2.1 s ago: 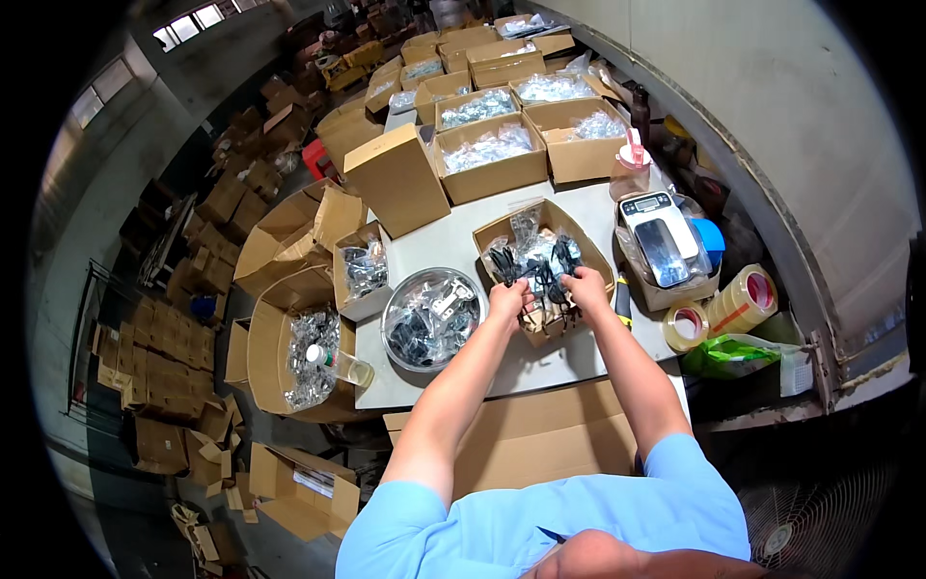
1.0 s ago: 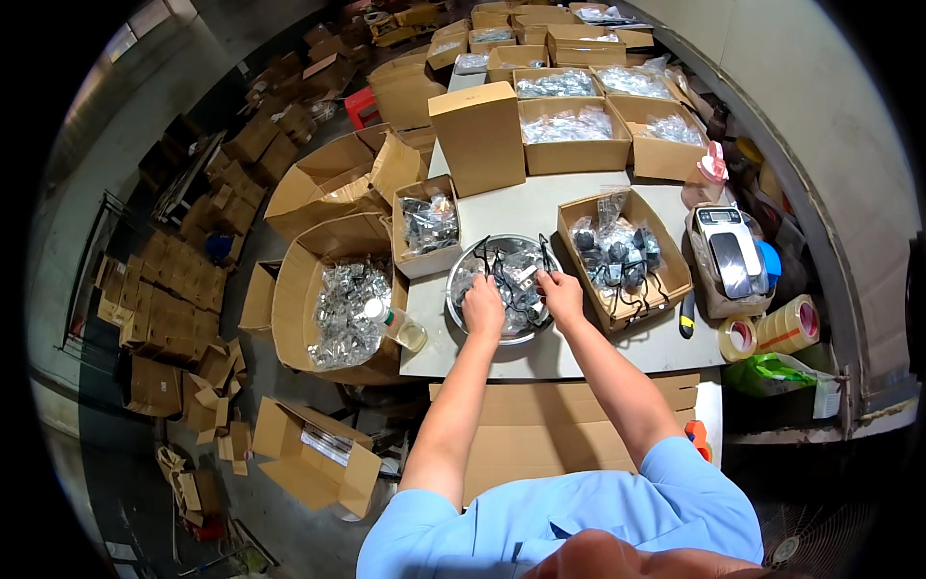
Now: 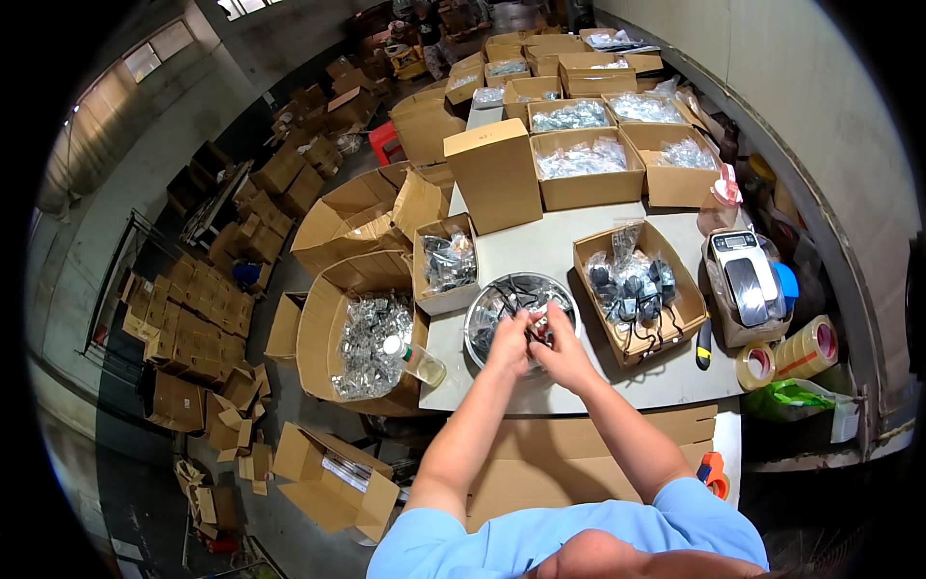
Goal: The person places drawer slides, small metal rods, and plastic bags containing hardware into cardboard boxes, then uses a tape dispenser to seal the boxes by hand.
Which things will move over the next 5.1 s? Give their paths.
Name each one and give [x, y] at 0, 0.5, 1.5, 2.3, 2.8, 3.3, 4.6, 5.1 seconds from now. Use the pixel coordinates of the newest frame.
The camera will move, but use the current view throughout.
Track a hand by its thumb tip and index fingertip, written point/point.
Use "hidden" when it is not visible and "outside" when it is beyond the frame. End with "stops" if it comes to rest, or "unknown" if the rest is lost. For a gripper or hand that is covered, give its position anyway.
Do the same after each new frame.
black wire handles: [518, 307] [438, 255] hidden hidden hidden hidden hidden hidden
pair of black metal rods: hidden hidden hidden hidden hidden hidden [562, 449] [561, 468]
left hand: [523, 309]/[532, 312] [446, 265]/[440, 262] [425, 487]/[423, 483] [449, 474]/[443, 472] [432, 488]/[431, 486] [393, 510]/[393, 507] [453, 507]/[451, 498] [515, 517]/[506, 492]
right hand: [539, 343]/[549, 307] [604, 453]/[604, 443] [559, 495]/[567, 478] [545, 501]/[560, 483] [546, 498]/[558, 481] [536, 487]/[548, 472] [543, 475]/[547, 448] [580, 495]/[581, 464]

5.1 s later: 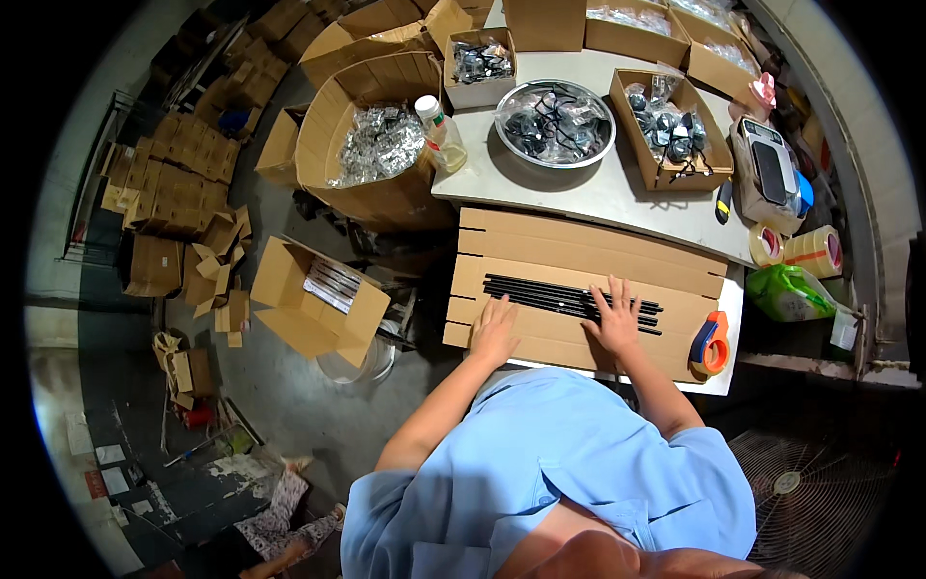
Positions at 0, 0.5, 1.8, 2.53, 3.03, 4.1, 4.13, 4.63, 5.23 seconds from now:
bundle of black metal rods: [570, 304] [570, 311] [580, 297] [596, 296] [596, 296] [599, 256] [596, 255] [570, 254] [584, 276]
pair of black metal rods: [570, 291] [573, 290] [684, 131] [699, 152] stops
orange and blue tape dispenser: [709, 345] [709, 345] [709, 345] [722, 337] [737, 342] stops
left hand: [517, 337]/[510, 306] [537, 336]/[533, 305] [526, 310]/[521, 280] [554, 258]/[559, 238] [559, 244]/[566, 221] [576, 243]/[572, 212] [567, 245]/[553, 215] [515, 261]/[489, 234] [359, 316]/[359, 323]
right hand: [587, 324]/[594, 287] [609, 326]/[608, 313] [722, 184]/[720, 163] [707, 358]/[708, 346] [683, 306]/[705, 291] [627, 277]/[652, 263] [627, 278]/[653, 264] [627, 276]/[652, 264] [630, 294]/[645, 277]

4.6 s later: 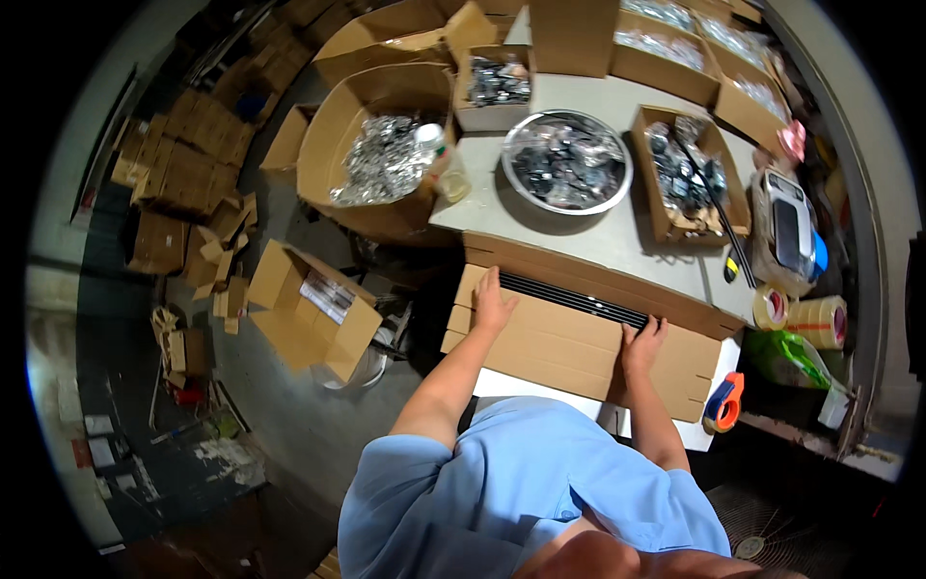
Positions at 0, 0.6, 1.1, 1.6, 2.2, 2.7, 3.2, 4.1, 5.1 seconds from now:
black wire handles: [570, 165] [570, 165] [570, 165] [570, 165] [570, 165] [582, 153] [547, 256] [541, 335] [502, 308]
bundle of black metal rods: [573, 300] [585, 320] [580, 320] [580, 314] [635, 328] [635, 328] [635, 328] hidden hidden
white drawer slides: hidden [337, 305] [341, 309] [494, 284] [551, 309] stops
bag of black casters: hidden hidden hidden hidden [543, 171] [543, 171] [543, 171] [635, 346] [626, 350]
left hand: [516, 297]/[493, 266] [358, 322]/[357, 328] [351, 308]/[360, 310] [452, 318]/[447, 303] [526, 311]/[535, 288] [545, 220]/[540, 200] [558, 236]/[562, 237] [553, 324]/[558, 325] [518, 289]/[520, 294]
right hand: [628, 326]/[656, 317] [628, 344]/[646, 329] [595, 335]/[615, 320] [592, 334]/[613, 323] [604, 253]/[613, 244] [575, 167]/[585, 166] [546, 267]/[560, 238] [635, 349]/[641, 348] [641, 272]/[651, 250]

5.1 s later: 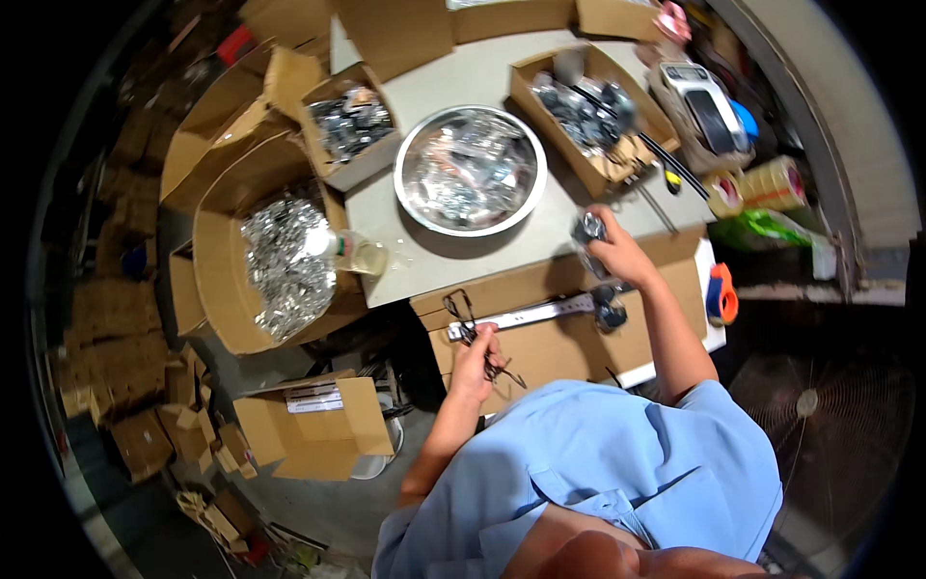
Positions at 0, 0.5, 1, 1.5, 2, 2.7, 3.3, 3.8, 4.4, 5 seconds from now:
black wire handles: [477, 342] [493, 333] [473, 352] [531, 359] [623, 296] [638, 296] stops
bag of black casters: [590, 242] [639, 291] stops
bag of black casters: hidden hidden [506, 164] [666, 288] [660, 284] [664, 281] [668, 283] [669, 290] stops
small clear bags of screws and fittings: hidden hidden hidden hidden hidden hidden hidden [487, 192] [495, 202] [478, 298]
left hand: [486, 328]/[491, 330] [501, 320]/[502, 322] [485, 338]/[485, 340] [544, 366]/[540, 354] [600, 330]/[600, 316] [628, 319]/[615, 275] [488, 341]/[457, 327] [477, 319]/[456, 314] [476, 215]/[467, 202] [468, 277]/[459, 234]
right hand: [592, 243]/[589, 214] [578, 248]/[583, 229] [536, 152]/[535, 158] [677, 256]/[681, 257] [667, 295]/[678, 287] [654, 279]/[662, 261] [653, 281]/[661, 269] [529, 214]/[536, 200] [514, 205]/[520, 187] [481, 195]/[482, 188]

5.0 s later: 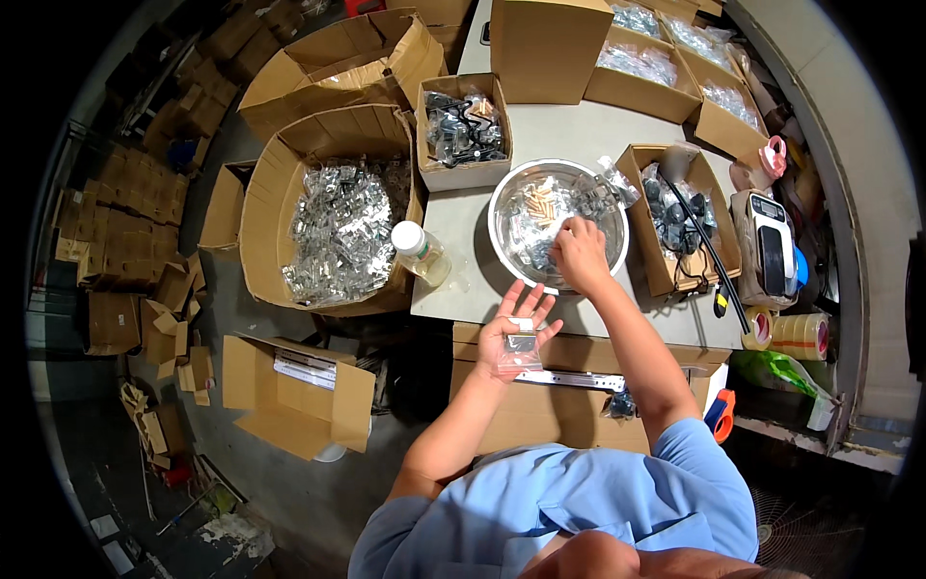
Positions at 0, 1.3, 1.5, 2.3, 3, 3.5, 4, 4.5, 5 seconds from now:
small clear bags of screws and fittings: [518, 347] [523, 377] [522, 373] [517, 382] [548, 414] [532, 411] [523, 410] [550, 404] [541, 392]
bag of wooden dowels: [540, 201] [540, 201] [540, 201] [585, 225] [591, 413] stops
clear bags of small silver hardware: hidden hidden hidden hidden hidden hidden hidden [546, 232] [563, 240]
left hand: [521, 326]/[526, 281] [507, 369]/[550, 333] [506, 370]/[552, 325] [511, 382]/[533, 358] [533, 399]/[530, 390] [487, 386]/[482, 382] [493, 385]/[486, 371] [520, 412]/[523, 385] [545, 392]/[543, 358]
right hand: [556, 252]/[559, 246] [589, 238]/[598, 232] [597, 256]/[600, 249] [596, 231]/[602, 234] [590, 408]/[594, 397] [563, 410]/[564, 392] [540, 410]/[539, 387] [583, 385]/[594, 363] [564, 223]/[564, 210]

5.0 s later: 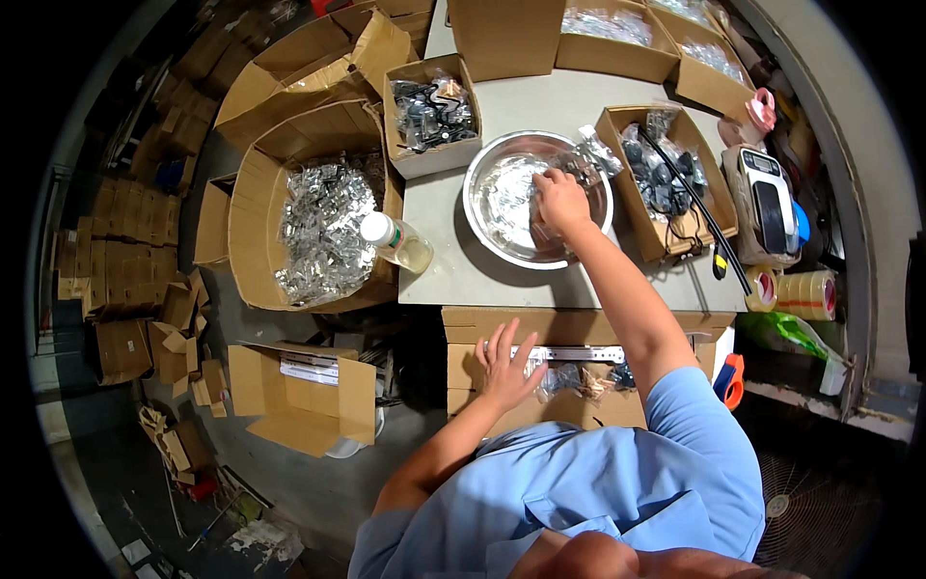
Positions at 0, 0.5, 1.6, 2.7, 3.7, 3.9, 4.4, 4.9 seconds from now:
clear bags of small silver hardware: [544, 211] [519, 282] [504, 293] [585, 379] [575, 374] stops
clear bag of metal hinges: [580, 165] [580, 165] [580, 165] [580, 165] [549, 156] [553, 158] [553, 159] [571, 169]
left hand: [542, 368]/[535, 333] [520, 283]/[524, 269] [501, 295]/[510, 281] [562, 373]/[573, 353] [496, 240]/[491, 217] [495, 216]/[500, 197] [498, 200]/[503, 199] [512, 215]/[507, 205]
right hand: [544, 194]/[543, 180] [534, 236]/[533, 234] [520, 192]/[520, 167] [606, 376]/[614, 363] [573, 159]/[566, 155] [565, 197]/[558, 184] [574, 194]/[569, 180] [590, 206]/[590, 191]

